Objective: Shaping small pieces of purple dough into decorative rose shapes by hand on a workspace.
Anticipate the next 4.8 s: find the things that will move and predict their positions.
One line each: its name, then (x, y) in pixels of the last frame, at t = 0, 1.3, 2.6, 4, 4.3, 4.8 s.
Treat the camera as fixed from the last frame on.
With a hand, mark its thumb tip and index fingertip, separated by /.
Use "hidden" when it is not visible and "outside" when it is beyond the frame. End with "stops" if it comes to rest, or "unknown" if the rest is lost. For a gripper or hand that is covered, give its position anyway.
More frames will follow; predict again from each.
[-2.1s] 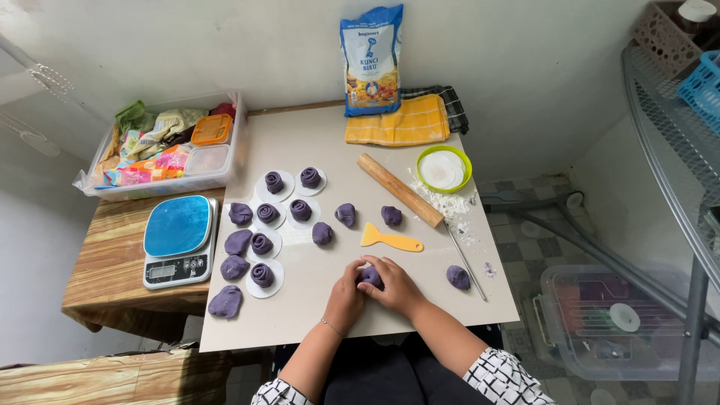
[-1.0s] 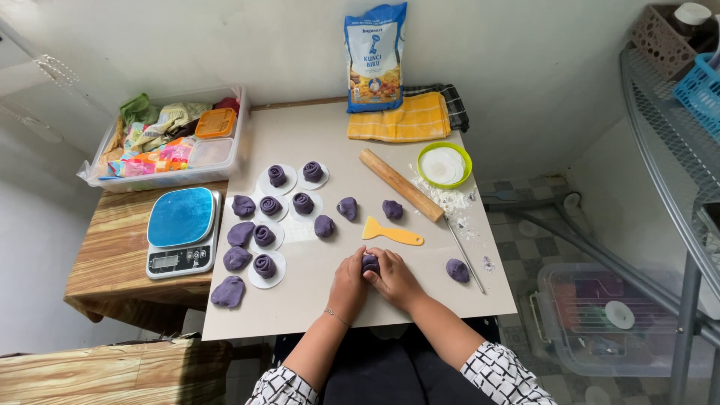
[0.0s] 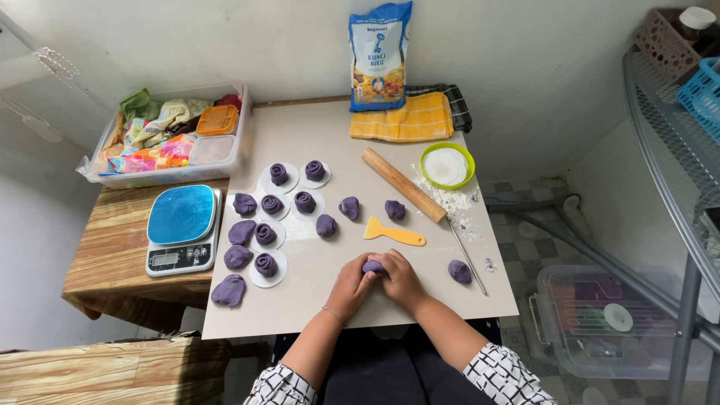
right hand: (371, 270)/(369, 259) (389, 263)/(379, 261) (375, 270)/(372, 255) (382, 251)/(385, 254) (364, 269)/(379, 260) (369, 264)/(384, 276)

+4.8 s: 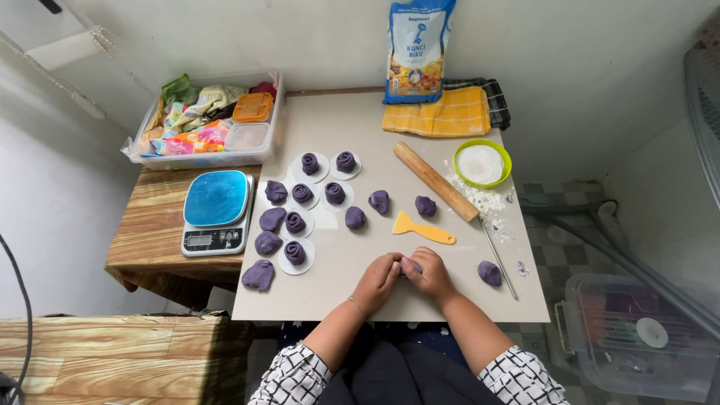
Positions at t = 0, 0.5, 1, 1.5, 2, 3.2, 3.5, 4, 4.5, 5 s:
purple dough piece: (411, 267) (405, 267) (397, 260) (401, 259) (397, 260) (406, 253) (410, 251) (399, 257) stops
left hand: (397, 262)/(404, 259) (401, 270)/(399, 265) (392, 257)/(395, 245) (396, 263)/(394, 258) (395, 260)/(394, 254) (395, 262)/(393, 238) (395, 266)/(398, 243) (406, 273)/(391, 240) stops
right hand: (400, 261)/(414, 274) (402, 257)/(408, 260) (395, 267)/(399, 256) (396, 259)/(401, 251) (399, 262)/(398, 253) (400, 259)/(410, 246) (407, 252)/(415, 244) (405, 266)/(398, 243) (390, 260)/(395, 241) (399, 259)/(391, 251)

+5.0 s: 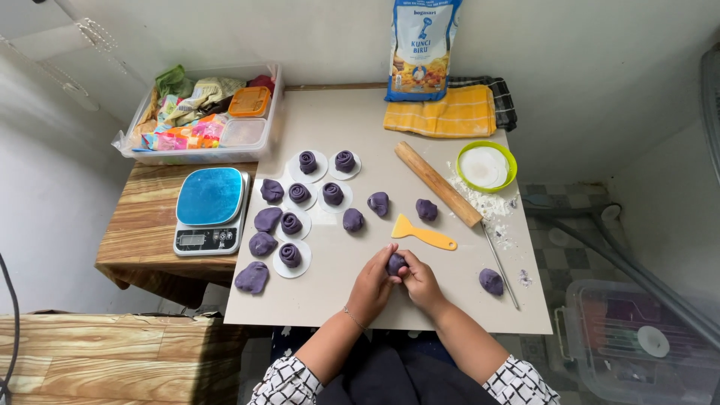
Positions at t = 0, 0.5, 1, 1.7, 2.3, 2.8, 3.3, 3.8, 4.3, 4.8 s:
left hand: (401, 279)/(391, 245) (396, 275)/(392, 250) (394, 273)/(395, 255) (396, 275)/(398, 260) (393, 266)/(392, 249) (408, 280)/(399, 256) (398, 275)/(398, 266) (407, 284)/(404, 259) (390, 266)/(393, 260) (381, 259)/(389, 250)
right hand: (397, 267)/(389, 258) (401, 272)/(392, 255) (380, 279)/(389, 247) (380, 287)/(381, 250) (402, 256)/(398, 259) (405, 249)/(403, 260) (396, 263)/(389, 258) (409, 249)/(395, 248) (384, 270)/(383, 255) (388, 269)/(387, 246)

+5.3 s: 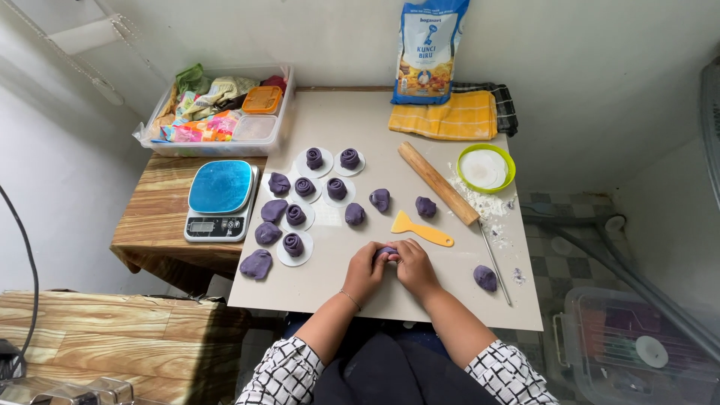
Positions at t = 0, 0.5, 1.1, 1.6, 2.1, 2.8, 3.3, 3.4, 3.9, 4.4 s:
purple dough piece: (387, 252) (384, 250) (387, 249) (391, 252) (390, 252) (386, 260) (387, 256) (387, 256) (388, 252) (373, 259)
left hand: (388, 254)/(387, 249) (377, 246)/(383, 243) (383, 251)/(384, 237) (389, 257)/(386, 248) (379, 249)/(387, 239) (403, 255)/(385, 260) (397, 258)/(392, 263) (395, 258)/(390, 265) (386, 251)/(386, 224) (357, 265)/(365, 245)
right hand: (387, 254)/(389, 247) (389, 247)/(380, 239) (389, 254)/(390, 245) (391, 251)/(391, 241) (392, 258)/(394, 240) (432, 234)/(433, 221) (420, 241)/(422, 231) (420, 240)/(424, 231) (427, 236)/(426, 227) (375, 268)/(370, 251)

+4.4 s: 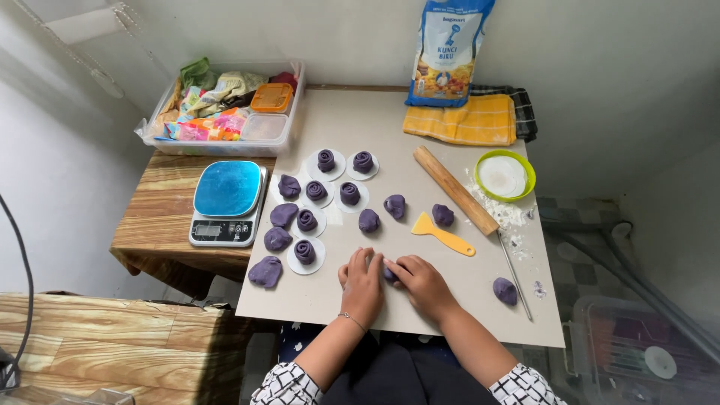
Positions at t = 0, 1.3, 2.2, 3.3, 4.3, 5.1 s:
purple dough piece: (390, 272) (421, 252) (424, 269) (421, 261) (417, 260) (427, 264)
right hand: (392, 281)/(387, 263) (404, 247)/(409, 237) (410, 261)/(416, 276) (404, 251)/(403, 247) (403, 257)/(405, 248) (413, 250)/(425, 272)

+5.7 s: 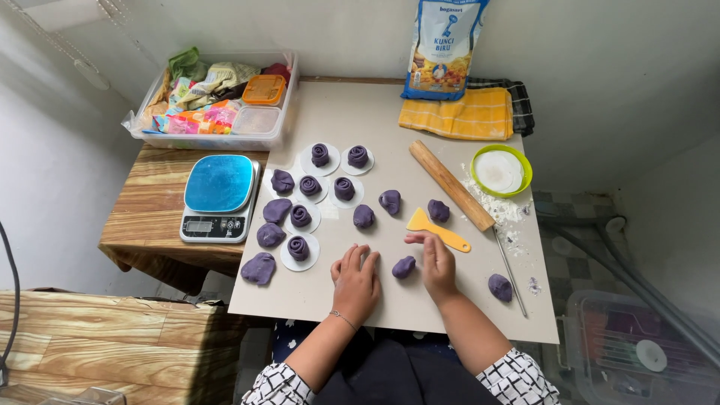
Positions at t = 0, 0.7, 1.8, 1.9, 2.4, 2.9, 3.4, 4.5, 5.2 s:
purple dough piece: (404, 267) (404, 267) (416, 278) (415, 280) (397, 263) (401, 260) hidden (411, 267) (419, 272)
right hand: (431, 239)/(413, 237) (497, 215)/(515, 209) (418, 280)/(414, 253) (415, 290)/(412, 266) (399, 269)/(399, 266) (395, 268)/(393, 253) (394, 268)/(398, 263) (402, 265)/(406, 256) (407, 262)/(405, 255)

